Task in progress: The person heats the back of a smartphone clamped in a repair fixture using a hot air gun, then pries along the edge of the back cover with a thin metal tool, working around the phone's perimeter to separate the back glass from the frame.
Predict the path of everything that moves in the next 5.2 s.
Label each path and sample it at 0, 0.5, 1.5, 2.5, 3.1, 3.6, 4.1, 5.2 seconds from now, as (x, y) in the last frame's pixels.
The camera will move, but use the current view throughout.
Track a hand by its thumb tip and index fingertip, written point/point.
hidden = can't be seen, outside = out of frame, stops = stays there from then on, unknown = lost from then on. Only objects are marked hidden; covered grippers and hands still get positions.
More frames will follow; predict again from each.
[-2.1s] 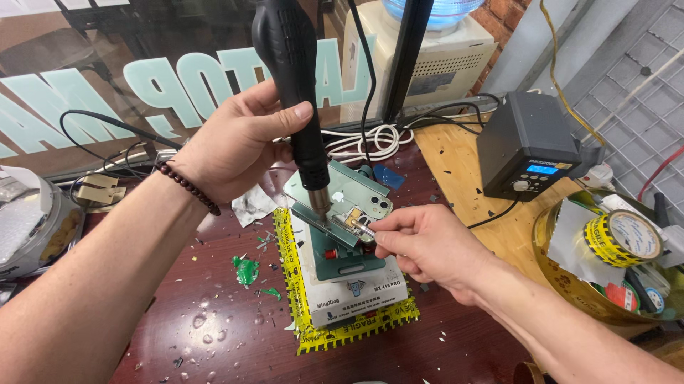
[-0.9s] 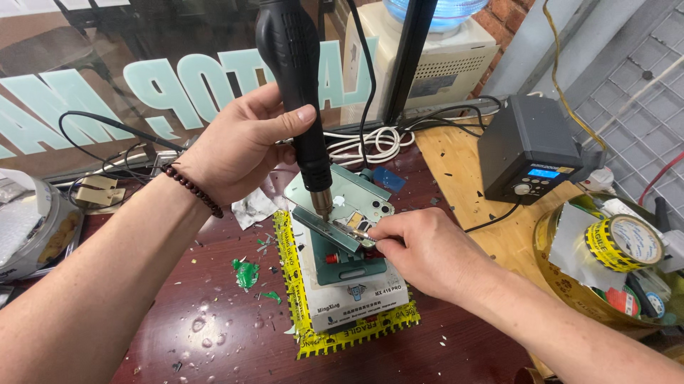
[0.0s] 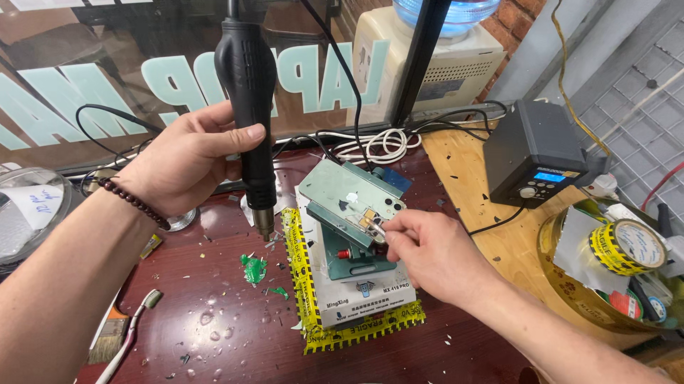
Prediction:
black hot air gun: (252, 126) (248, 164) (229, 200) (254, 193) (269, 194) (375, 88) (382, 89) (378, 93)
thin metal pry tool: (389, 237) (429, 225) (432, 209) (420, 223) (438, 233) (423, 228) (423, 230) (417, 231)
left hand: (259, 128)/(271, 116) (254, 161)/(267, 153) (232, 195)/(245, 184) (258, 187)/(271, 176) (275, 189)/(295, 176) (380, 69)/(387, 65) (390, 80)/(396, 73) (386, 81)/(391, 75)
right hand: (390, 240)/(388, 245) (434, 234)/(424, 241) (414, 191)/(409, 202) (400, 236)/(403, 239) (435, 244)/(436, 243) (418, 228)/(419, 224) (416, 226)/(412, 230) (411, 229)/(408, 232)

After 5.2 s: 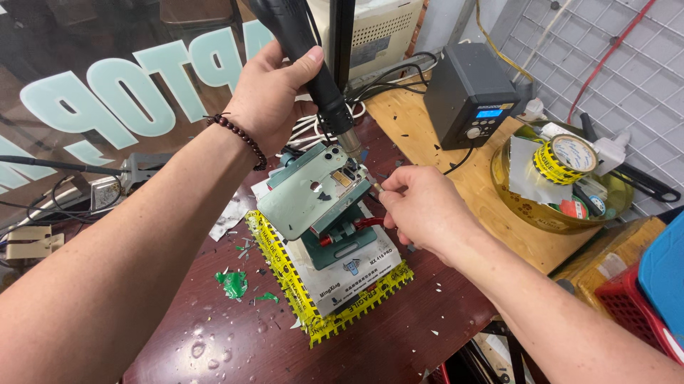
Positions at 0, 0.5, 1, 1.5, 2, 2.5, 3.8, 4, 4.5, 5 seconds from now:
black hot air gun: (312, 66) (312, 64) (313, 64) (307, 64) (308, 66) (310, 65) (298, 67) (302, 67) (289, 57) (285, 76)
thin metal pry tool: (388, 197) (386, 195) (386, 196) (397, 204) (394, 204) (400, 207) (386, 198) (390, 197) (396, 197) (395, 201)
left hand: (317, 52)/(320, 44) (317, 51)/(321, 45) (318, 53)/(321, 46) (310, 48)/(315, 48) (312, 50)/(317, 49) (313, 52)/(319, 52) (300, 49)/(307, 48) (305, 51)/(312, 49) (285, 36)/(290, 36) (284, 56)/(291, 62)

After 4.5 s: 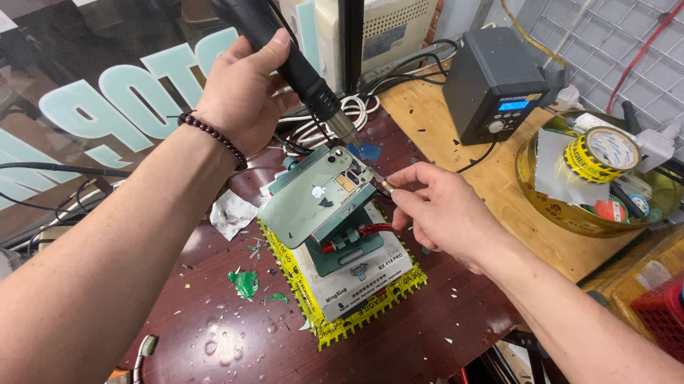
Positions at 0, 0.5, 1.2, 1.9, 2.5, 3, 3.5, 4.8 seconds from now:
black hot air gun: (286, 57) (282, 78) (278, 78) (274, 81) (283, 58) (302, 62) (300, 67) (281, 63)
thin metal pry tool: (403, 201) (402, 205) (391, 189) (383, 193) (400, 208) (401, 200) (387, 190) (417, 190)
left hand: (281, 35)/(287, 35) (280, 56)/(288, 62) (272, 54)/(287, 68) (267, 61)/(277, 72) (281, 39)/(286, 39) (301, 41)/(306, 42) (298, 45)/(306, 46) (274, 38)/(283, 38)
right hand: (398, 198)/(390, 192) (392, 198)/(388, 195) (385, 189)/(384, 189) (380, 190)/(385, 190) (389, 194)/(384, 199) (389, 191)/(386, 194) (384, 188)/(382, 193) (399, 161)/(391, 165)

